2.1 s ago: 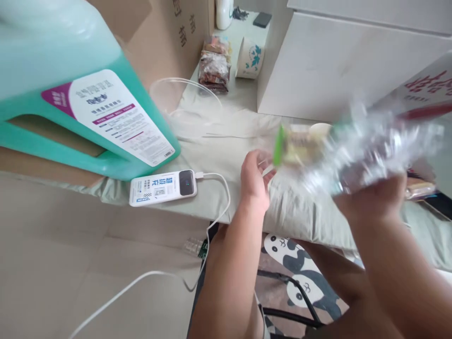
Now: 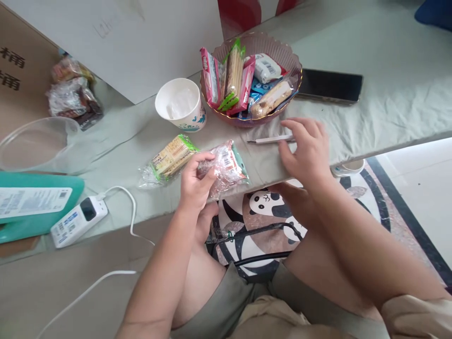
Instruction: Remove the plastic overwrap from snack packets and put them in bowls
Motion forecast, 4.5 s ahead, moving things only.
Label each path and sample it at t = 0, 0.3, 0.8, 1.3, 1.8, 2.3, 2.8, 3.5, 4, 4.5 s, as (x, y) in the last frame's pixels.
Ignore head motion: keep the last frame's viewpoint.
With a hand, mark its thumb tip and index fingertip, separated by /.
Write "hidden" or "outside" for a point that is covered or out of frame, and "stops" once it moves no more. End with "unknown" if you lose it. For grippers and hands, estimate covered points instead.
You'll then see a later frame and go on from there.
plastic-wrapped red snack packet: (225, 169) (218, 163) (202, 158) (227, 160) (202, 157) (228, 167) (232, 170) (235, 154) (232, 156) (231, 162)
white utility knife: (274, 139) (270, 149) (258, 159) (240, 174) (241, 178) (280, 144) (289, 145) stops
left hand: (221, 167)/(214, 160) (210, 158)/(204, 158) (198, 159)/(187, 153) (230, 168)/(215, 154) (187, 163)/(180, 152) (222, 165)/(211, 162) (224, 171)/(217, 159) (205, 163)/(200, 158) (211, 193)/(213, 201) (213, 176)/(215, 174)
right hand: (280, 143)/(274, 135) (273, 150)/(271, 148) (254, 166)/(252, 167) (237, 175)/(238, 191) (241, 178)/(248, 194) (280, 147)/(274, 142) (256, 176)/(241, 170) (269, 157)/(260, 134) (265, 175)/(262, 182) (252, 173)/(245, 172)

